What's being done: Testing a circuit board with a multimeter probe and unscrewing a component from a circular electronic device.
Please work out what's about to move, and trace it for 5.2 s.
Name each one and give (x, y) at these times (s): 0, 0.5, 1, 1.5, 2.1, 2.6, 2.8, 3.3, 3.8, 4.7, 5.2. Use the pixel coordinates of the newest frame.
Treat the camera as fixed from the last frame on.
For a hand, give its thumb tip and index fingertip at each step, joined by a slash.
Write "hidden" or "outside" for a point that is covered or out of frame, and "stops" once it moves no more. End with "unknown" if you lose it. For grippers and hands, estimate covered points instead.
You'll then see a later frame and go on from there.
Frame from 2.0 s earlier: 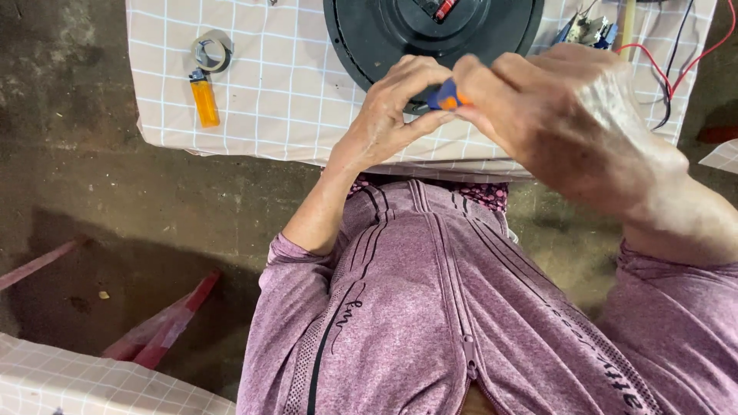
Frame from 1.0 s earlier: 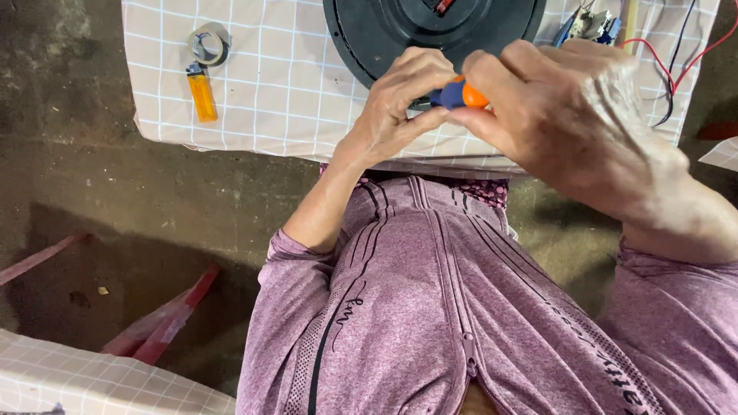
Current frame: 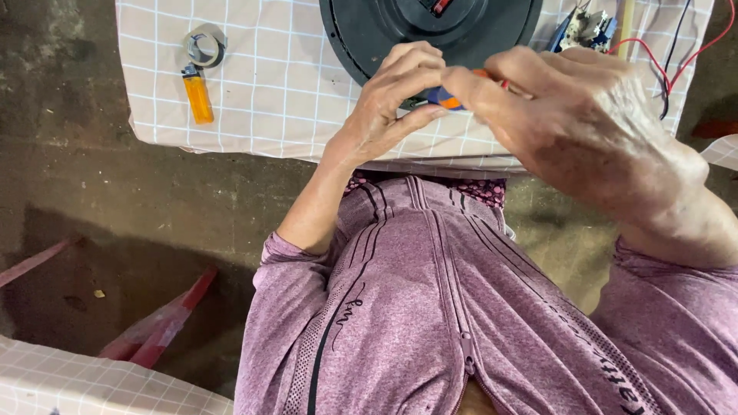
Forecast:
left hand: (440, 109)/(454, 81) (445, 115)/(456, 92) (445, 111)/(458, 88) (444, 116)/(451, 94) (449, 117)/(451, 93) (441, 120)/(453, 91) (441, 127)/(457, 91) (446, 121)/(449, 104) (443, 124)/(457, 86) (442, 121)/(457, 90) (444, 117)/(457, 81)
right hand: (486, 77)/(453, 77) (476, 82)/(460, 88) (463, 119)/(448, 81) (423, 120)/(502, 109) (429, 120)/(497, 100) (421, 130)/(499, 109) (475, 84)/(452, 93) (499, 92)/(444, 80) (446, 141)/(462, 85) (417, 113)/(491, 104) (429, 118)/(468, 74)

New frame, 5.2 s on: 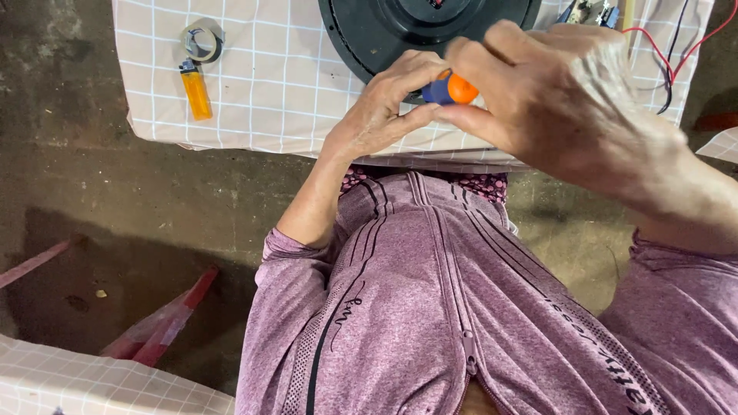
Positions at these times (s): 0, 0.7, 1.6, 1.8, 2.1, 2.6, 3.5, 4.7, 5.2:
blue and orange screwdriver: (450, 89) (453, 83) (451, 84) (454, 84) (452, 82) (468, 76) (454, 90) (451, 87) (444, 97)
left hand: (443, 108)/(456, 72) (448, 106)/(457, 71) (441, 107)/(456, 78) (438, 109)/(445, 95) (444, 106)/(459, 75) (460, 101)/(470, 78) (445, 106)/(457, 86) (453, 104)/(457, 78) (444, 109)/(450, 91)
right hand: (428, 109)/(467, 63) (435, 98)/(483, 80) (424, 97)/(489, 86) (471, 73)/(432, 76) (429, 95)/(475, 74) (448, 85)/(486, 64) (433, 105)/(464, 73) (431, 106)/(463, 71) (483, 61)/(452, 81)

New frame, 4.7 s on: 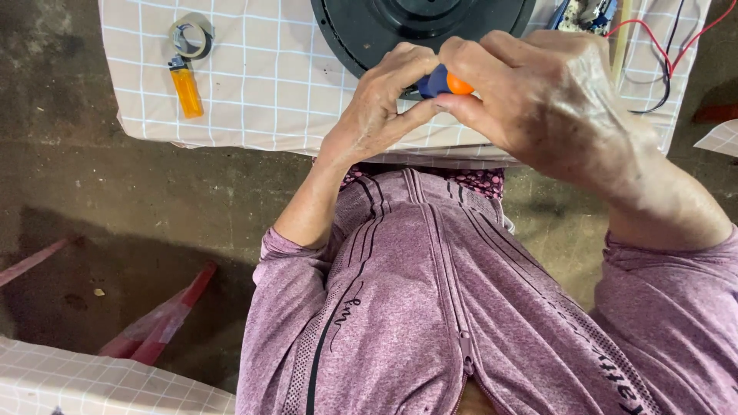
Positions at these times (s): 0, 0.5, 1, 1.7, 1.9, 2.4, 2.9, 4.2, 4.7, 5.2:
blue and orange screwdriver: (445, 82) (438, 92) (443, 99) (436, 85) (440, 89) (442, 87) (433, 100) (431, 87) (433, 85) (435, 77)
left hand: (447, 100)/(452, 72) (438, 105)/(445, 86) (438, 112)/(448, 93) (439, 108)/(454, 69) (438, 100)/(445, 76) (438, 103)/(442, 82) (451, 115)/(450, 79) (441, 109)/(448, 68) (439, 108)/(447, 65) (442, 104)/(444, 72)
right hand: (425, 102)/(457, 65) (477, 55)/(446, 76) (503, 62)/(448, 82) (419, 97)/(471, 73) (490, 57)/(434, 73) (473, 73)/(415, 86) (418, 112)/(450, 80) (413, 100)/(457, 75) (409, 105)/(464, 71) (437, 71)/(400, 68)

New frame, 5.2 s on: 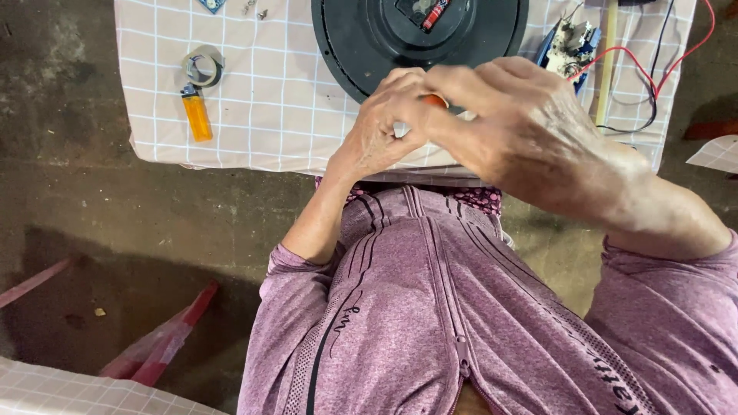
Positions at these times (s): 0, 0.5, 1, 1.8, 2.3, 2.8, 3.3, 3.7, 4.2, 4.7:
blue and orange screwdriver: (430, 103) (427, 102) (431, 103) (435, 117) (427, 115) (435, 110) (431, 120) (436, 106) (428, 108) (431, 98)
left hand: (438, 126)/(439, 96) (434, 118)/(436, 102) (430, 121)/(430, 110) (438, 128)/(446, 93) (432, 125)/(438, 103) (443, 125)/(440, 103) (438, 126)/(444, 98) (437, 129)/(445, 98) (441, 121)/(445, 102) (438, 114)/(438, 99)
right hand: (431, 99)/(398, 97) (436, 85)/(411, 92) (458, 74)/(424, 92) (422, 142)/(449, 98) (441, 132)/(422, 84) (415, 131)/(444, 76) (409, 134)/(440, 95) (407, 127)/(478, 104) (445, 93)/(421, 86) (448, 85)/(421, 85)

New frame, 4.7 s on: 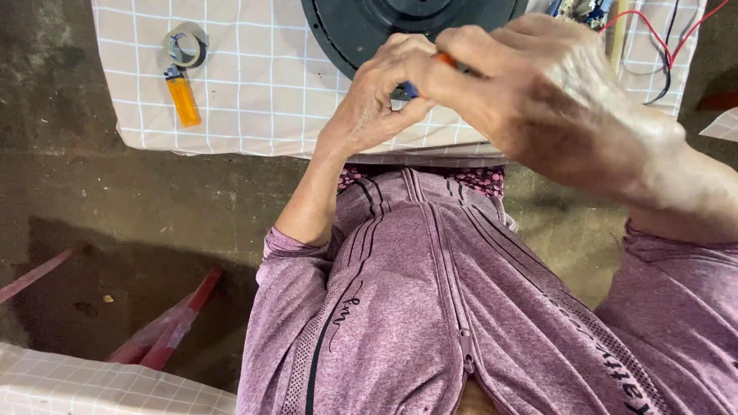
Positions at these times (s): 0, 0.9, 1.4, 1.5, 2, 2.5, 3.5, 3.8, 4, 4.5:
blue and orange screwdriver: (428, 76) (435, 78) (425, 94) (426, 88) (430, 85) (434, 88) (436, 75) (431, 89) (434, 76) (419, 94)
left hand: (436, 94)/(436, 78) (437, 98)/(436, 81) (427, 104)/(443, 80) (437, 100)/(436, 81) (433, 112)/(447, 73) (438, 113)/(444, 74) (430, 102)/(438, 66) (431, 119)/(442, 68) (429, 101)/(436, 74) (421, 105)/(438, 72)
right hand: (445, 62)/(415, 62) (464, 53)/(426, 62) (457, 54)/(419, 63) (409, 108)/(456, 75) (400, 106)/(468, 80) (402, 113)/(469, 82) (466, 68)/(411, 71) (404, 110)/(476, 86) (438, 62)/(417, 73) (417, 87)/(428, 74)

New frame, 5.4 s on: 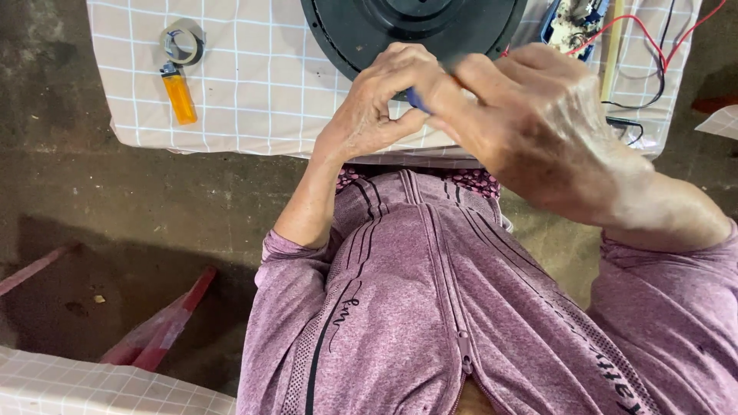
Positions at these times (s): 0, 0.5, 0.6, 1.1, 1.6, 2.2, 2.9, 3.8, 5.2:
blue and orange screwdriver: (419, 99) (417, 91) (419, 96) (438, 93) (429, 93) (415, 91) (431, 94) (425, 95) (442, 84)
left hand: (422, 108)/(439, 80) (432, 105)/(435, 71) (425, 128)/(441, 78) (434, 120)/(436, 92) (425, 114)/(435, 73) (418, 104)/(429, 82) (432, 106)/(442, 79) stops
right hand: (432, 77)/(420, 66) (403, 100)/(432, 68) (390, 107)/(454, 96) (419, 109)/(409, 77) (440, 92)/(403, 77) (413, 68)/(422, 66) (427, 119)/(434, 73) (453, 65)/(419, 48) (468, 71)/(422, 82)

